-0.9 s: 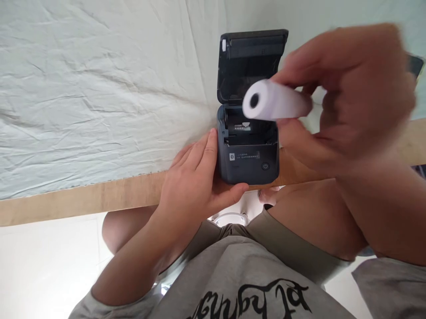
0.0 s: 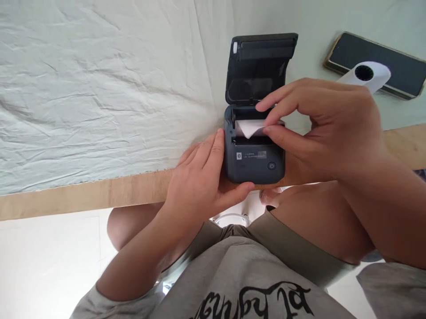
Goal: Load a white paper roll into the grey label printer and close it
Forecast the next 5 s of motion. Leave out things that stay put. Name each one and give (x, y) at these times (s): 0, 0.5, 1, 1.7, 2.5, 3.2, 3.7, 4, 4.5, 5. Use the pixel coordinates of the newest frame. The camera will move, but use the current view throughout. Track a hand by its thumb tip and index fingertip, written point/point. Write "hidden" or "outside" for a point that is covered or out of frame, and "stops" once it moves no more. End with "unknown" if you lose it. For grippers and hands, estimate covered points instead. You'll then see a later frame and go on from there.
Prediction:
white paper roll with narrow core: (256, 128) (256, 135) (259, 150) hidden hidden hidden (257, 131) (256, 133) (282, 124) (316, 113)
left hand: (256, 184)/(228, 129) (248, 179)/(244, 156) (247, 178)/(242, 158) (249, 180)/(238, 131) (245, 181)/(230, 133) (246, 184)/(223, 127) (249, 183)/(228, 129) (247, 184)/(228, 128) (245, 182)/(227, 129) (242, 180)/(226, 128)
right hand: (264, 123)/(262, 132) (279, 128)/(275, 120) (295, 104)/(302, 80) (262, 132)/(252, 109) (280, 146)/(270, 100) (272, 137)/(274, 100) (270, 106)/(267, 113) (253, 131)/(252, 129) unknown

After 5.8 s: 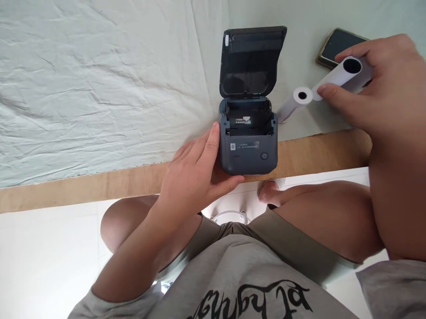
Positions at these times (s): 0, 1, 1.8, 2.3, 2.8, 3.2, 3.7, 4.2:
white paper roll with wide black core: (339, 78) hidden hidden (245, 124) (253, 127) hidden hidden hidden
left hand: (238, 174)/(220, 123) (236, 172)/(224, 123) (233, 176)/(227, 129) (233, 129)/(222, 105) (235, 143)/(220, 90) (237, 143)/(225, 92) (235, 138)/(242, 121) (243, 169)/(240, 126)

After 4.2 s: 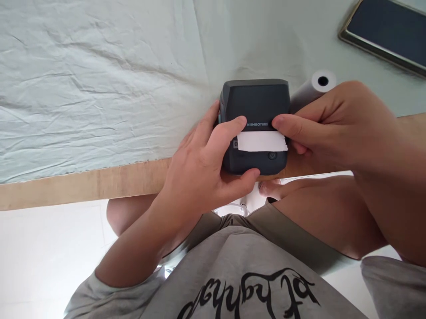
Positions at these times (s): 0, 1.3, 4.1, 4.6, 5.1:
left hand: (245, 168)/(243, 120) (245, 177)/(225, 111) (240, 161)/(226, 118) (232, 159)/(223, 120) (231, 157)/(221, 117)
right hand: (255, 125)/(302, 152) (289, 126)/(294, 143) unknown

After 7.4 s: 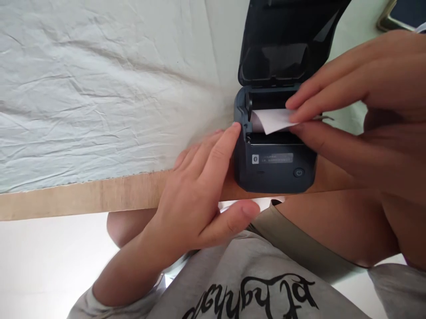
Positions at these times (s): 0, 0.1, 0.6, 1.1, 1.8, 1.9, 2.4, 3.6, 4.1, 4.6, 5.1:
white paper roll with narrow core: (274, 121) (277, 128) (287, 130) (282, 131) hidden hidden hidden hidden hidden hidden (281, 122)
left hand: (259, 202)/(248, 121) (256, 174)/(243, 119) (257, 159)/(248, 106) (250, 162)/(248, 104) (262, 173)/(265, 123) (263, 171)/(262, 124) (266, 179)/(260, 120) (272, 187)/(249, 114) (278, 189)/(244, 121) (264, 177)/(244, 119) (259, 179)/(241, 119)
right hand: (284, 126)/(283, 133) (285, 142)/(296, 153) (300, 174)/(290, 159) (320, 107)/(343, 69) (300, 121)/(289, 85) (298, 129)/(287, 88) (297, 123)/(284, 90) (307, 134)/(293, 80) (305, 145)/(304, 62) (306, 133)/(293, 85) unknown

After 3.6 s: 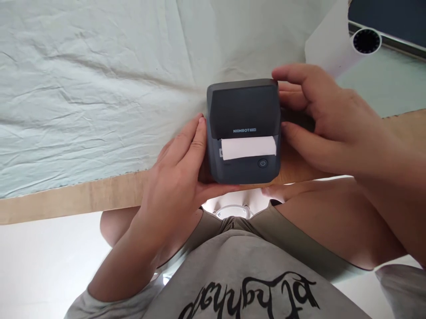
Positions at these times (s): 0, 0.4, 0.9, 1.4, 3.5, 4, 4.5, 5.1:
white paper roll with narrow core: hidden hidden hidden (246, 119) hidden (384, 47) stops
white paper roll with wide black core: (341, 46) (341, 46) (341, 46) (341, 46) (341, 46) hidden hidden (300, 102)
left hand: (247, 181)/(221, 114) (252, 183)/(219, 121) (231, 170)/(217, 119) (229, 174)/(215, 119) (229, 167)/(214, 117) stops
right hand: (277, 130)/(255, 81) (278, 140)/(257, 64) (262, 127)/(259, 85) unknown

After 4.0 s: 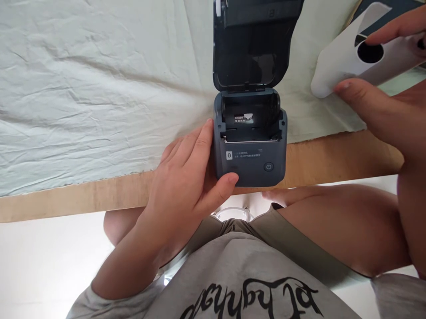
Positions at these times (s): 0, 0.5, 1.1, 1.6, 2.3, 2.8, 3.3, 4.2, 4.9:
white paper roll with wide black core: hidden hidden (305, 108) (303, 112) (303, 111) (353, 68) (257, 98) (254, 127) (255, 150)
left hand: (235, 171)/(222, 122) (236, 169)/(223, 119) (237, 172)/(221, 120) (235, 172)/(217, 122) (236, 172)/(220, 121) (236, 172)/(223, 120) (236, 172)/(221, 120) (235, 137)/(222, 103) (231, 158)/(218, 82)

